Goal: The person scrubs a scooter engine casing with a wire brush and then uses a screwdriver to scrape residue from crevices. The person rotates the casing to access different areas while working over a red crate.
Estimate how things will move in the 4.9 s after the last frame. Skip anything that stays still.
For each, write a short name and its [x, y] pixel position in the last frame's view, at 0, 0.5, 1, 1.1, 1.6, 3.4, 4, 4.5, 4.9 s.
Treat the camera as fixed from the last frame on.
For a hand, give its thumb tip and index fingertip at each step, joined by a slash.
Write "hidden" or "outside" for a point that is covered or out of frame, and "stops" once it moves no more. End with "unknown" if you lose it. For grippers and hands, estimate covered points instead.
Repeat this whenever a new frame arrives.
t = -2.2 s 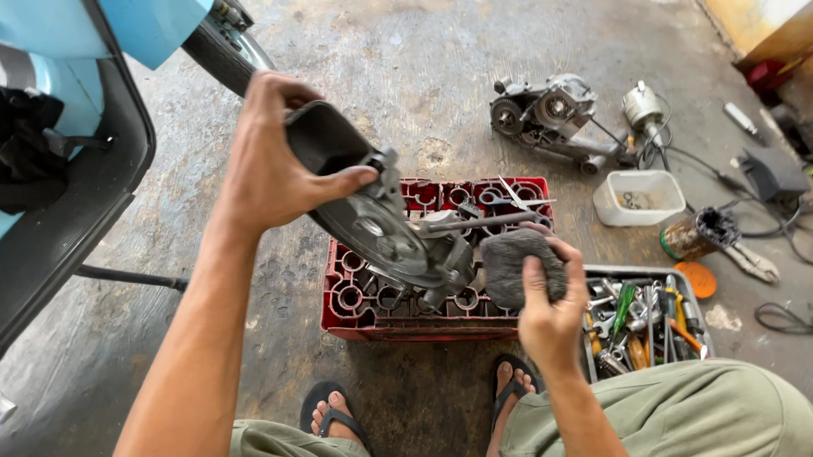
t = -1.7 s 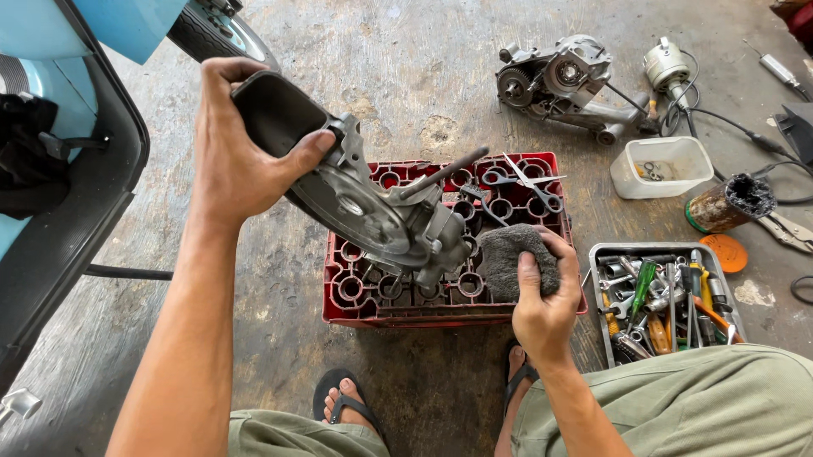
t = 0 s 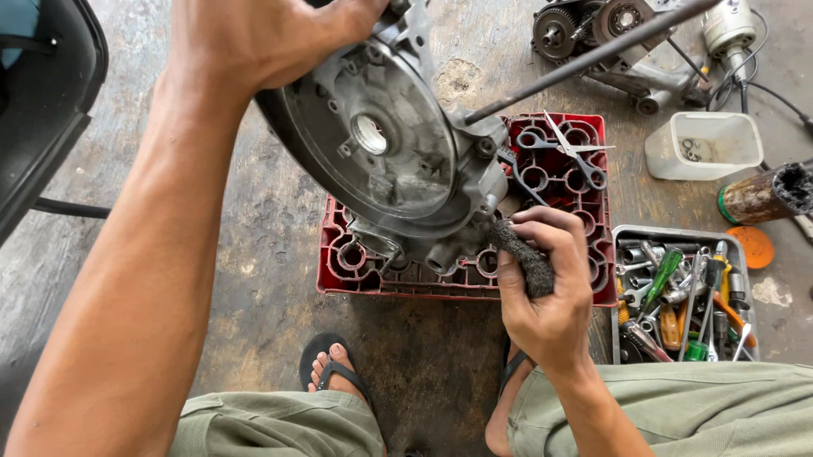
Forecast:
grey metal engine casing half: hidden hidden [384, 124] [377, 125] [392, 123] [371, 148] [436, 160] [408, 175] [399, 171]
grey steel wool scouring pad: [523, 258] [498, 262] [510, 275] [519, 272] [509, 263] stops
long screwdriver with grey and yellow handle: [570, 299] [570, 299] [570, 299] [570, 299] [570, 299] [570, 299] [805, 190] [769, 272] [692, 289]
right hand: [504, 248]/[515, 231] [486, 252]/[474, 233] [518, 281]/[507, 251] [524, 268]/[506, 241] [467, 300]/[490, 247] [580, 318]/[558, 297] outside [807, 330]/outside [660, 309]/[680, 284]

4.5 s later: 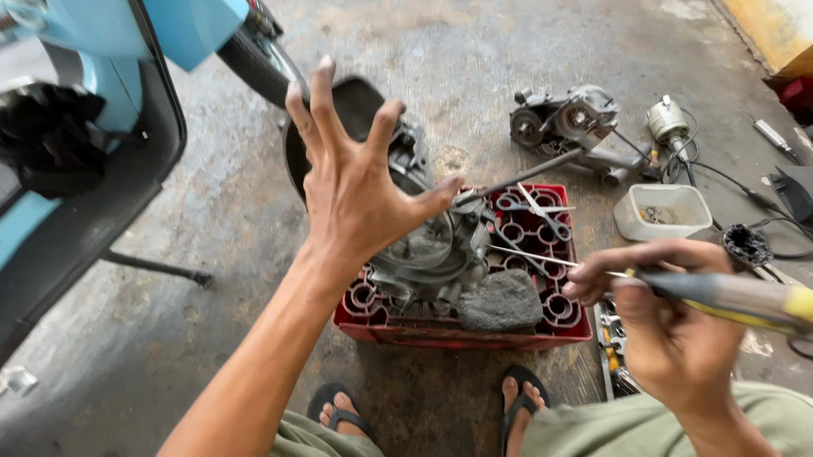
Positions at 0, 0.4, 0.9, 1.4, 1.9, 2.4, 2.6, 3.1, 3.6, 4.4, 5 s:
grey metal engine casing half: [406, 216] [401, 215] [397, 217] [393, 214] stops
long screwdriver with grey and yellow handle: [661, 283] [609, 303] [567, 329] [562, 329] [550, 322] [557, 318] stops
left hand: [457, 178]/[399, 108] [433, 176]/[396, 113] [432, 169]/[395, 104] [458, 218]/[395, 115] [439, 217]/[375, 122] [447, 216]/[384, 128] [447, 216]/[390, 128] [439, 215]/[382, 134] stops
right hand: [633, 288]/[648, 263] [576, 301]/[588, 284] [518, 305]/[508, 305] [491, 308]/[497, 308] [481, 300]/[477, 302] [488, 295]/[485, 298] stops

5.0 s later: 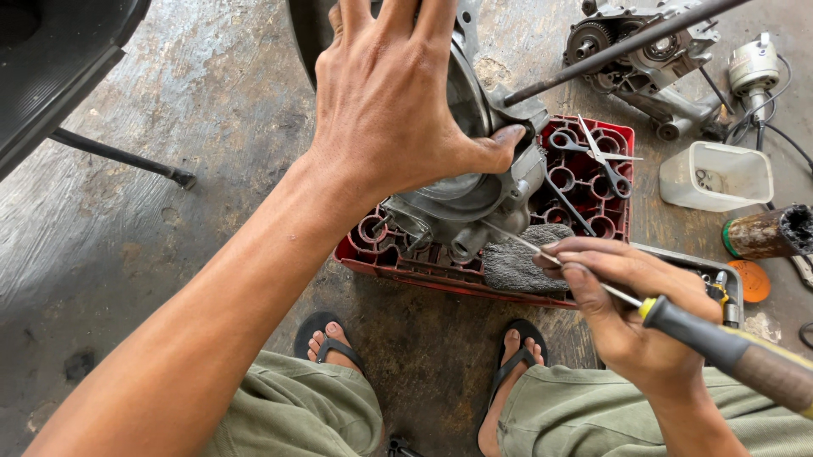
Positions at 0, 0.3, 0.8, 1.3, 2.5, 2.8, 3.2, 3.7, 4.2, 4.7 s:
long screwdriver with grey and yellow handle: [657, 312] [659, 307] [664, 297] [665, 298] [648, 333] [645, 331] [637, 339] [612, 360] [612, 354] [617, 347]
left hand: [509, 137]/outside [512, 136]/outside [512, 136]/outside [515, 137]/outside [513, 145]/outside [507, 143]/outside [505, 146]/outside stops
right hand: [568, 263]/[562, 265] [570, 262]/[567, 266] [574, 255]/[568, 261] [564, 255]/[559, 254] [556, 275]/[531, 263] [548, 280]/[527, 264] [536, 273]/[528, 269] [527, 283]/[522, 274] [526, 280]/[511, 263] [535, 269]/[519, 259]

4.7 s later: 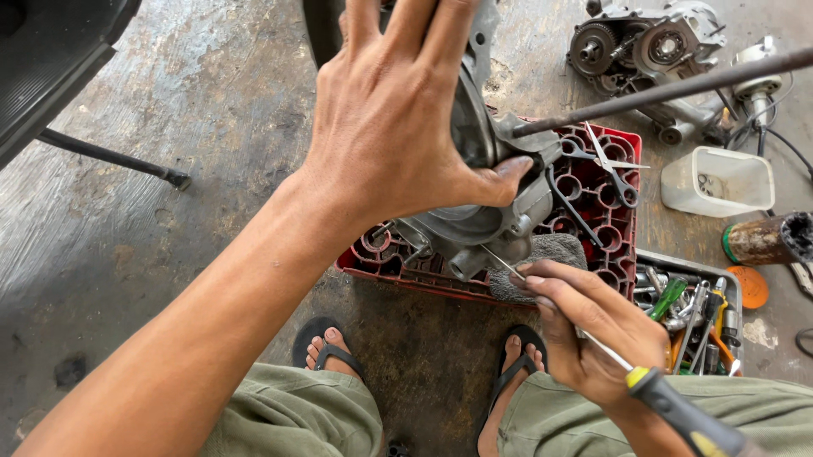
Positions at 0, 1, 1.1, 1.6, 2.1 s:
long screwdriver with grey and yellow handle: [640, 380] [678, 344] [680, 346] [689, 339] [693, 345]
left hand: [520, 169]/outside [535, 169]/[486, 1] [536, 170]/outside [539, 172]/outside [545, 178]/outside
right hand: [553, 293]/[536, 282] [566, 277]/[548, 272] [567, 275]/[551, 272] [570, 275]/[554, 273] [574, 280]/[558, 275]

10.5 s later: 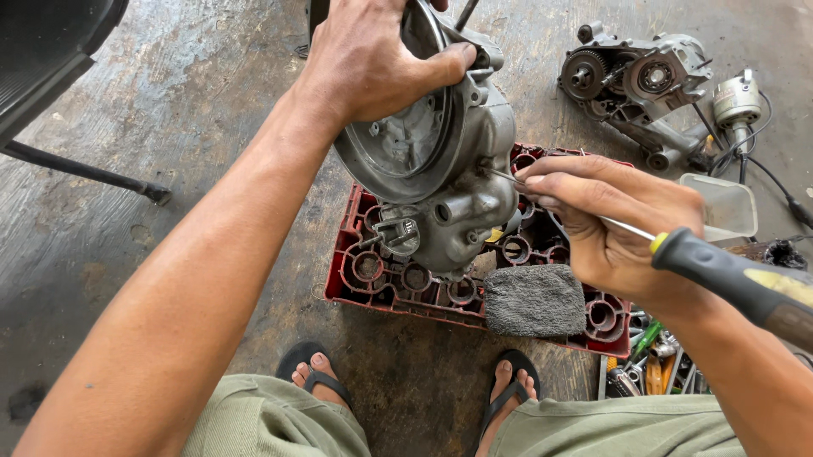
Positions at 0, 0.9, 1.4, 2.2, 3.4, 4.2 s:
long screwdriver with grey and yellow handle: [668, 248] [684, 230] [674, 261] [649, 274] [645, 271] [652, 276]
left hand: [463, 55]/outside [460, 53]/[430, 1] [456, 51]/outside [457, 51]/outside stops

